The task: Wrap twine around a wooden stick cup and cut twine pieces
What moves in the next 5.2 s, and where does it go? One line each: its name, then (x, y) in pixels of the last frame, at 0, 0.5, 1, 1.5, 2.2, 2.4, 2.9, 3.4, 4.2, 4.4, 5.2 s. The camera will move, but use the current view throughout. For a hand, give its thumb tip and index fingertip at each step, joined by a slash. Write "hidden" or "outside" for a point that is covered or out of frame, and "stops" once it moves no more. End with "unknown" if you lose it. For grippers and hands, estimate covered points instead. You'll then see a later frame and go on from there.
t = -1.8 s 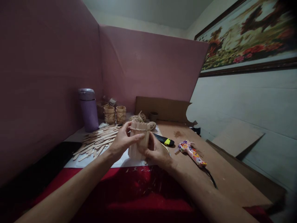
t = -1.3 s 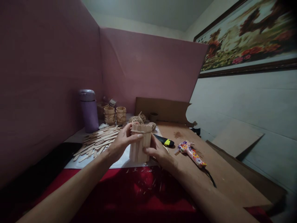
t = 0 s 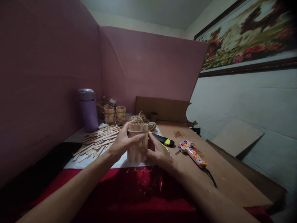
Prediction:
wooden stick cup with twine band: (137, 143) (135, 146) (139, 148) (138, 152) (139, 153) (139, 153) (142, 149) (141, 147) (140, 156) (141, 155) (144, 140)
left hand: (144, 134)/(138, 122) (146, 136)/(139, 125) (140, 133)/(147, 138) (142, 136)/(146, 144) (144, 139)/(147, 145) (145, 138)/(147, 142) (148, 140)/(145, 129) (148, 141)/(142, 124) (148, 143)/(148, 132) (145, 143)/(150, 133) (140, 139)/(143, 125)
right hand: (141, 149)/(138, 132) (155, 133)/(154, 136) (151, 138)/(150, 138) (150, 140)/(148, 140) (152, 140)/(152, 143) (153, 140)/(151, 141) (155, 143)/(153, 140) (155, 142)/(153, 141) (165, 134)/(158, 136) (168, 132)/(164, 138) (140, 153)/(146, 130)

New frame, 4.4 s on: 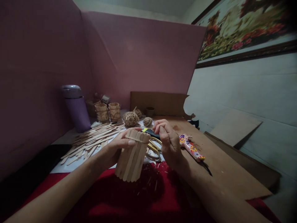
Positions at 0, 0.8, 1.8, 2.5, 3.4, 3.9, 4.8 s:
wooden stick cup with twine band: (132, 155) (136, 138) (141, 133) (140, 126) (143, 132) (142, 127) (141, 125)
left hand: (135, 142)/(142, 130) (131, 137)/(135, 122) (139, 137)/(144, 137) unknown
right hand: (161, 128)/(157, 135) (132, 153)/(139, 127) (147, 142)/(140, 125) (140, 134)/(138, 130) (144, 131)/(141, 127) (146, 131)/(143, 128) (146, 134)/(142, 129)

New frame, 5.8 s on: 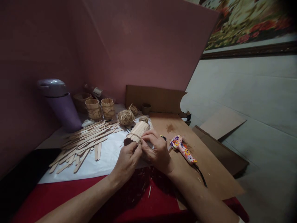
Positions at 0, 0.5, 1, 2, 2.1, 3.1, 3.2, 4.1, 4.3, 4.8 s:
wooden stick cup with twine band: (138, 135) (137, 135) (141, 141) (146, 143) (145, 143) (144, 144) stops
left hand: (142, 145)/(141, 154) (142, 145)/(141, 154) (141, 143)/(143, 150) (140, 139)/(140, 144) (141, 139)/(140, 145) (140, 141)/(138, 146) (140, 141)/(138, 146) (139, 141)/(136, 149) (138, 141)/(137, 148) (137, 143)/(136, 149)
right hand: (143, 140)/(141, 142) (144, 140)/(142, 142) (142, 144)/(144, 137) (142, 154)/(143, 132) (142, 154)/(142, 132) (140, 156)/(140, 133) (140, 157)/(140, 133) (141, 153)/(142, 132) stops

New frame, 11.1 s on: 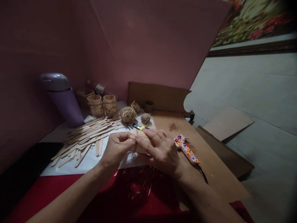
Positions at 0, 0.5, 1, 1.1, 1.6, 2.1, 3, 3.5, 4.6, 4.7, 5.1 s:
left hand: (138, 140)/(138, 144) (137, 140)/(138, 145) (133, 142)/(137, 146) (133, 144)/(139, 147) (140, 140)/(142, 143) (137, 140)/(137, 145) (133, 140)/(132, 146) (140, 139)/(142, 139) (141, 138)/(142, 138) (143, 138)/(144, 138) (144, 139)/(149, 135)
right hand: (140, 152)/(135, 136) (139, 155)/(135, 137) (141, 151)/(136, 136) (142, 151)/(137, 136) (143, 151)/(139, 136) (143, 149)/(135, 137) (138, 151)/(135, 135) (142, 148)/(139, 133) (143, 147)/(143, 131) (143, 147)/(144, 130) (145, 147)/(145, 127)

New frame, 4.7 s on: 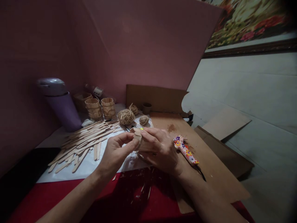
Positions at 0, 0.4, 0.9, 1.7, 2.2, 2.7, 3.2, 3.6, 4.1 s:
wooden stick cup with twine band: (144, 141) (142, 140) (139, 138) (140, 137) (137, 138) (138, 138) (139, 139) stops
left hand: (140, 141)/(141, 141) (141, 141)/(147, 138) (143, 142)/(145, 147) (142, 140)/(146, 142) (141, 143)/(144, 147) (142, 144)/(144, 148) (143, 145)/(145, 150) (145, 145)/(146, 153) (143, 148)/(146, 154)
right hand: (142, 150)/(141, 133) (143, 149)/(143, 130) (146, 139)/(143, 137) (150, 142)/(145, 139) (147, 137)/(144, 140) (148, 138)/(144, 137) (148, 140)/(145, 141) (146, 141)/(145, 143) (146, 143)/(145, 146)

